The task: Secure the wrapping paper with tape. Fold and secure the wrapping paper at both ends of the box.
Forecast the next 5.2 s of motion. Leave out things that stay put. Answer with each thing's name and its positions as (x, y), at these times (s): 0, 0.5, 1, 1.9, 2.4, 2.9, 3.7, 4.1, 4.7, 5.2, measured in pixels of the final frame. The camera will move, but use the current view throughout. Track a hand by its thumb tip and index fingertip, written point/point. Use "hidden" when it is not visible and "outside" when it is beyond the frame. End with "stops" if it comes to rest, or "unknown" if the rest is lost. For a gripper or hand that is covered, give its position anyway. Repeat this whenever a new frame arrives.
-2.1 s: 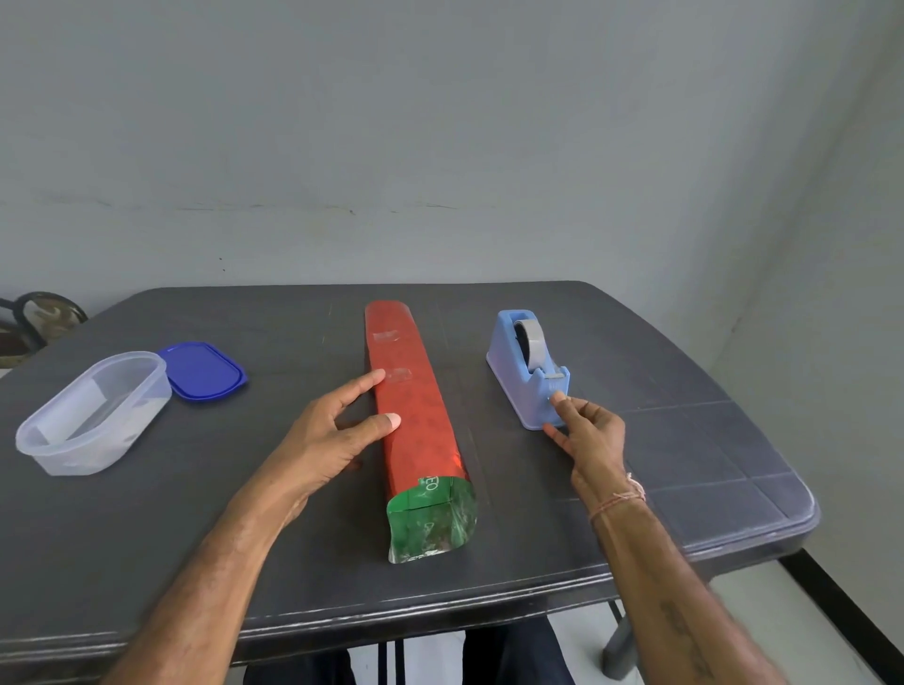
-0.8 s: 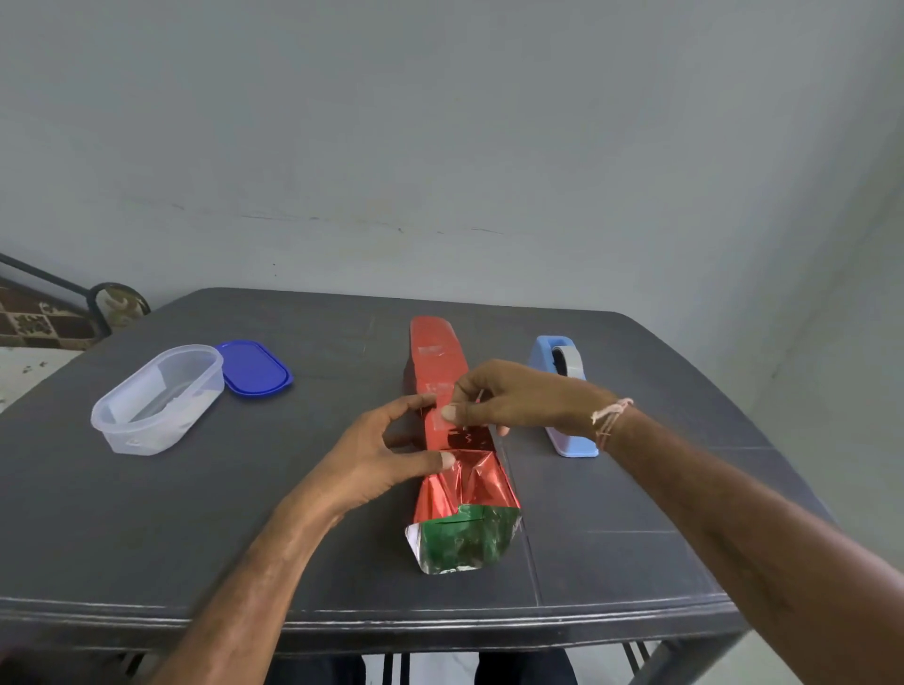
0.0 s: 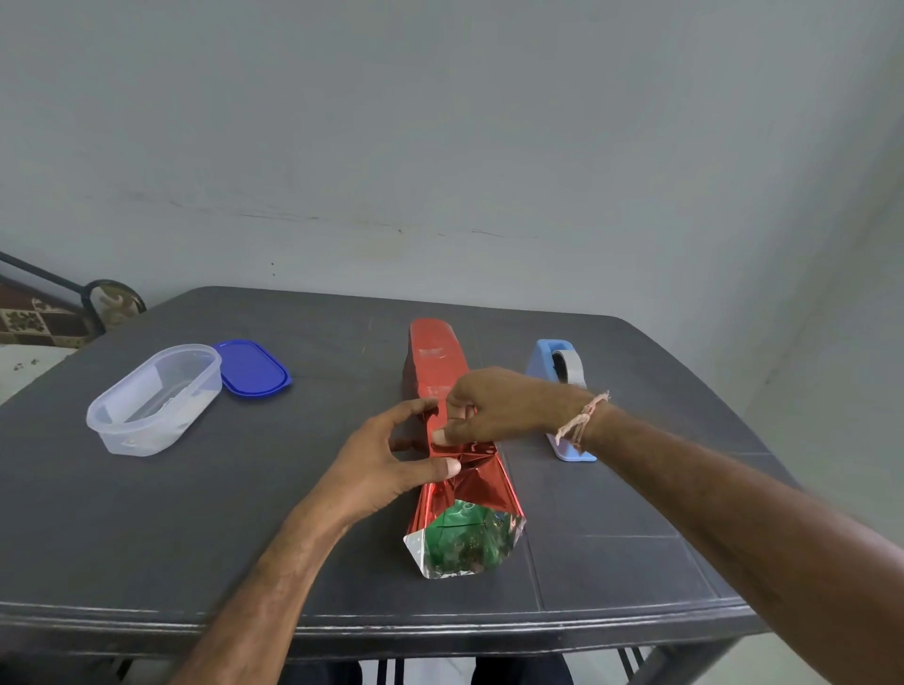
box wrapped in red foil paper: (451, 429) (450, 430) (451, 429) (452, 428) (452, 426) (455, 426) (449, 414) (416, 429) (450, 373) (460, 377)
left hand: (460, 465)/(445, 395) (464, 464)/(440, 392) (464, 463)/(442, 390) (464, 465)/(441, 390) (462, 465)/(443, 391) (428, 417)/(443, 396) (430, 373)/(419, 379) (420, 366)/(416, 400) (440, 364)/(418, 323) (452, 342)/(434, 276)

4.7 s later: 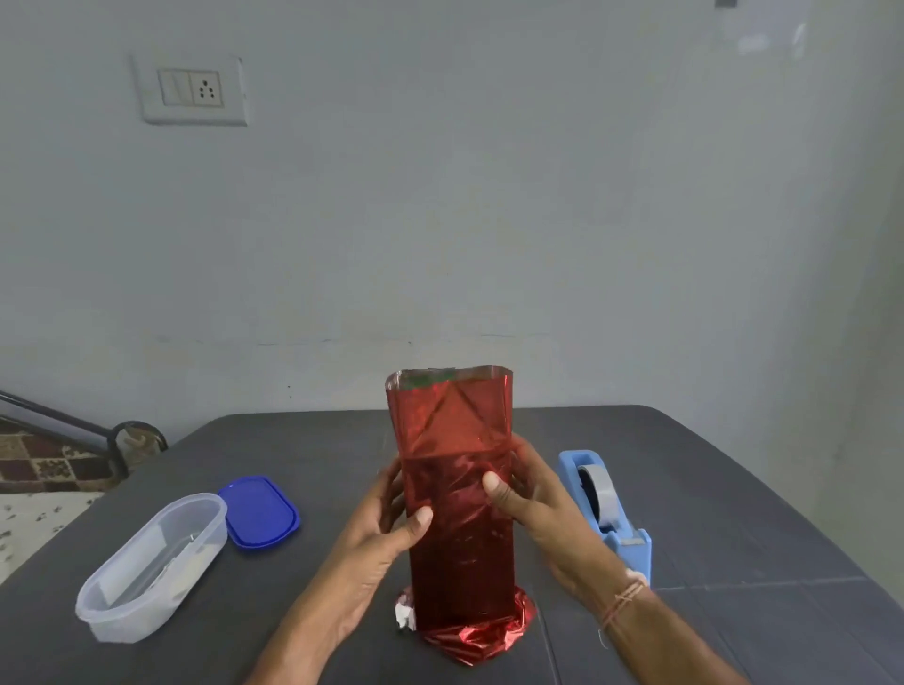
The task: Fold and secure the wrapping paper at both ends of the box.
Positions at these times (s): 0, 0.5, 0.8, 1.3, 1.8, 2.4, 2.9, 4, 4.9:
box wrapped in red foil paper: (459, 520) (467, 538) stops
left hand: (445, 517)/(422, 461) (452, 499)/(427, 427) (444, 506)/(436, 432) (429, 517)/(457, 462) (475, 502)/(461, 467) (469, 497)/(476, 483) (454, 509)/(491, 492) (415, 463)/(436, 431) (426, 443)/(443, 456)
right hand: (485, 482)/(486, 435) (474, 493)/(495, 422) (475, 512)/(496, 419) (523, 464)/(486, 434) (516, 459)/(468, 440) (505, 471)/(469, 439) (482, 497)/(460, 443) (473, 504)/(476, 418) (475, 495)/(467, 429)

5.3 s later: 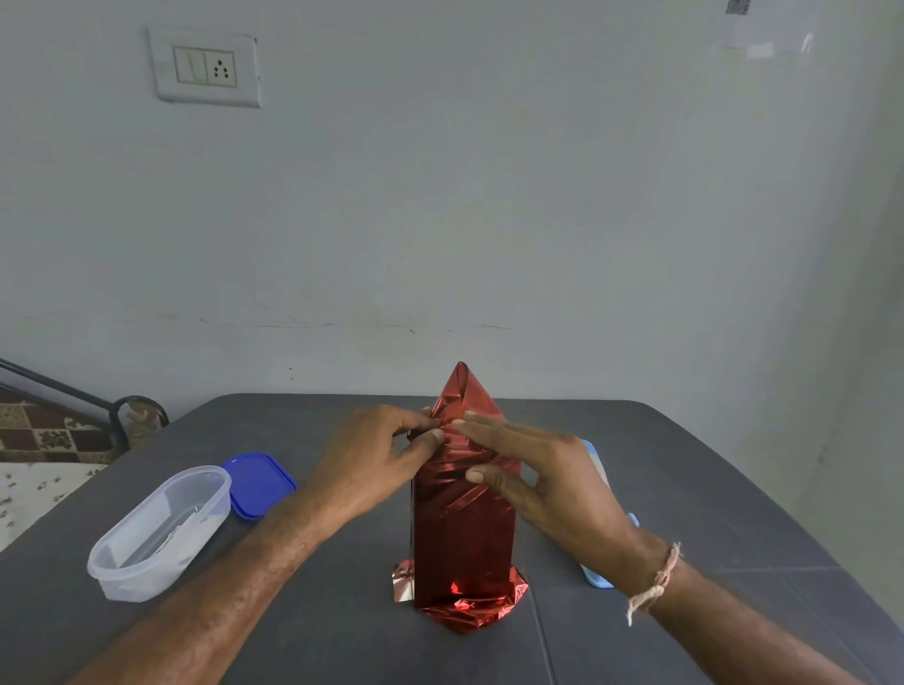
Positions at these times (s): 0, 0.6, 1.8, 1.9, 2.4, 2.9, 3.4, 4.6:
left hand: (441, 431)/(449, 421) (441, 426)/(447, 418) (458, 420)/(437, 387) (457, 417)/(433, 392) (445, 423)/(446, 429) (440, 475)/(448, 443) (439, 473)/(449, 434) (438, 476)/(455, 448)
right hand: (471, 469)/(463, 421) (472, 482)/(452, 461) (477, 467)/(460, 443) (479, 461)/(474, 413) (502, 461)/(509, 402) (494, 469)/(490, 422) (501, 452)/(500, 402) (430, 369)/(440, 402)

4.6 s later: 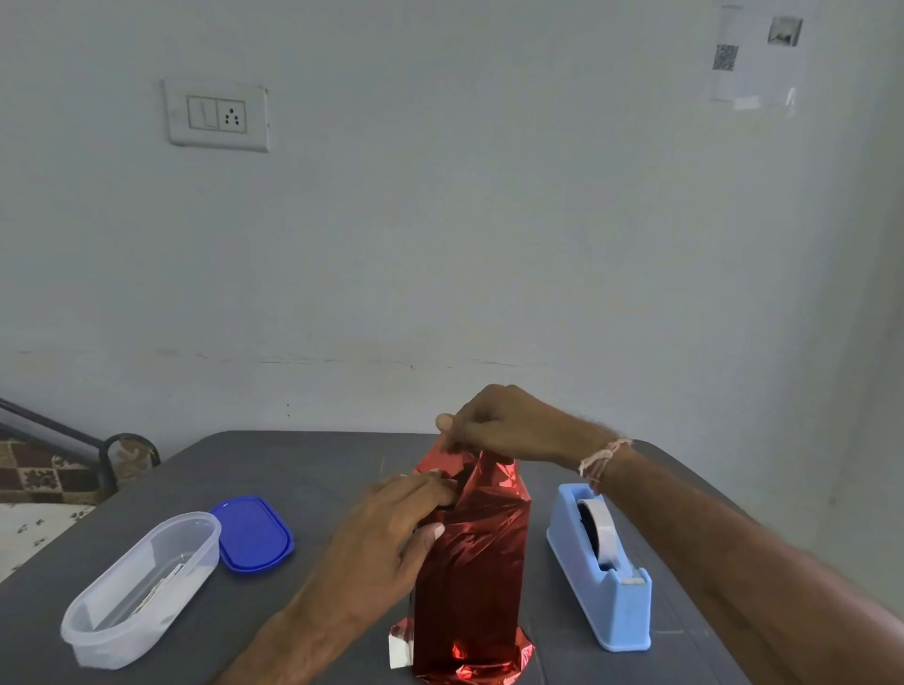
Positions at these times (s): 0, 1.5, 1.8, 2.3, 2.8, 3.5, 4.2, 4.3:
left hand: (440, 530)/(458, 500) (474, 531)/(472, 498) (493, 510)/(482, 502) (482, 534)/(488, 519) (472, 504)/(456, 467) (497, 450)/(467, 437) (484, 458)/(471, 455) (484, 458)/(470, 456)
right hand: (433, 415)/(442, 450) (494, 527)/(495, 461) (493, 521)/(488, 465) (494, 524)/(472, 473) (494, 536)/(471, 478) (490, 553)/(469, 483) (483, 520)/(490, 496) (485, 516)/(487, 499)

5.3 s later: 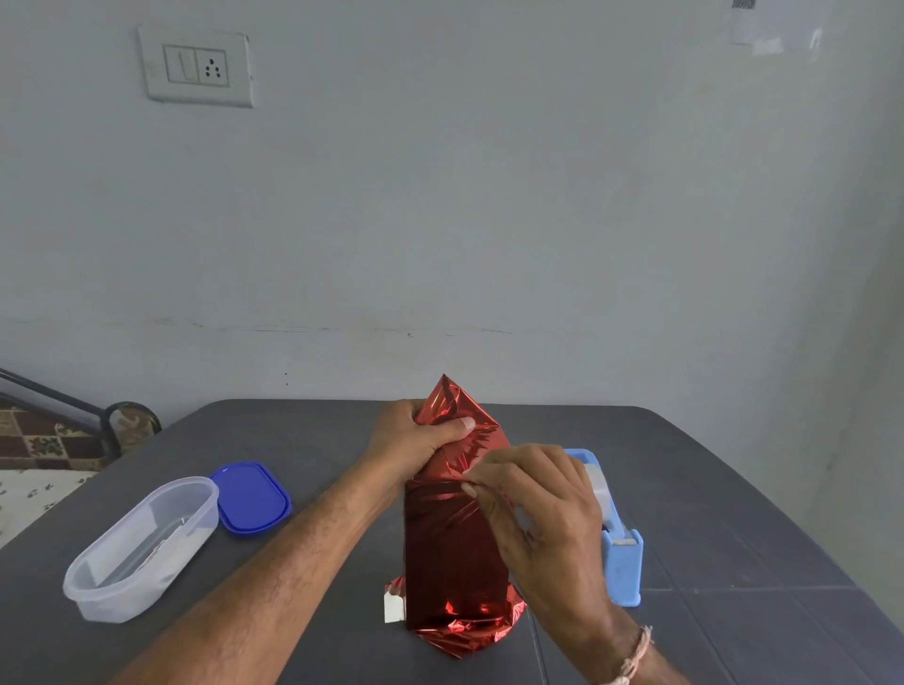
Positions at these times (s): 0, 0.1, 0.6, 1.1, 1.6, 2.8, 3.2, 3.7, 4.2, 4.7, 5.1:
left hand: (473, 424)/(464, 422) (472, 425)/(462, 422) (478, 424)/(461, 424) (420, 431)/(427, 419) (435, 446)/(432, 425) (445, 452)/(401, 347) (477, 493)/(427, 405) (470, 491)/(430, 405) (462, 491)/(436, 416) stops
right hand: (472, 478)/(472, 473) (471, 482)/(471, 478) (467, 512)/(467, 515) (469, 507)/(469, 507) (470, 501)/(466, 504) (496, 428)/(496, 369) (374, 353)/(421, 345) (423, 377)/(401, 376) (454, 359)/(441, 375) (487, 383)/(494, 384) (446, 370)/(460, 387)

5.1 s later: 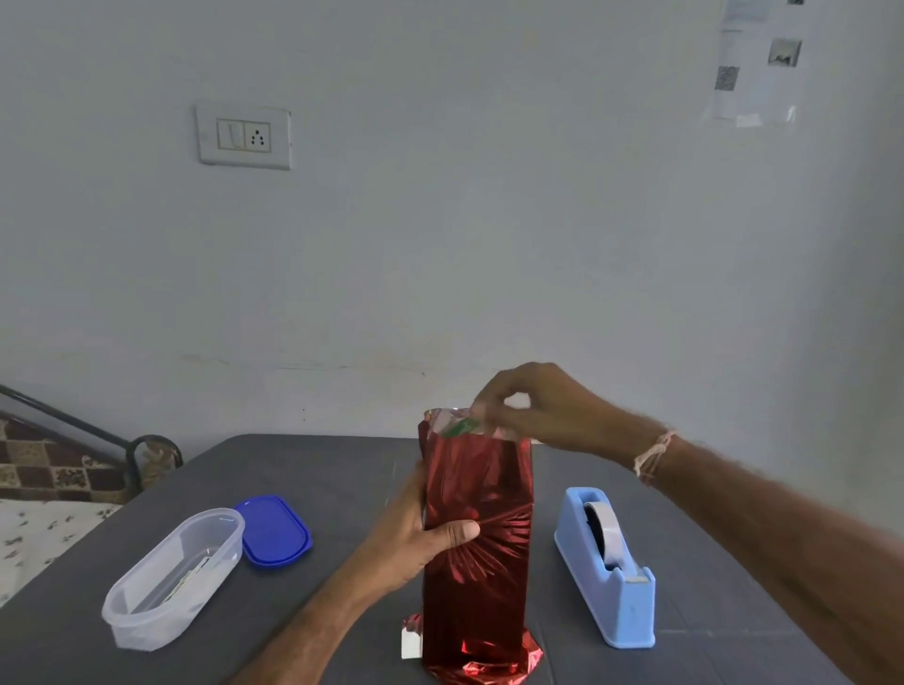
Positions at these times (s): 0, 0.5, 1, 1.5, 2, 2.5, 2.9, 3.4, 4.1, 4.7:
left hand: (482, 523)/(457, 449) (481, 523)/(458, 454) (467, 486)/(454, 460) (465, 475)/(446, 443) (462, 475)/(458, 444) (481, 503)/(466, 444) (489, 515)/(468, 438) (470, 522)/(462, 445) (461, 542)/(473, 477) (456, 527)/(473, 511)
right hand: (469, 408)/(480, 423) (449, 451)/(478, 446) (465, 470)/(484, 458) (463, 465)/(472, 451) (475, 448)/(490, 443) (517, 496)/(557, 437) (489, 506)/(499, 449) (488, 530)/(499, 447) (495, 562)/(483, 461) (497, 574)/(468, 473)

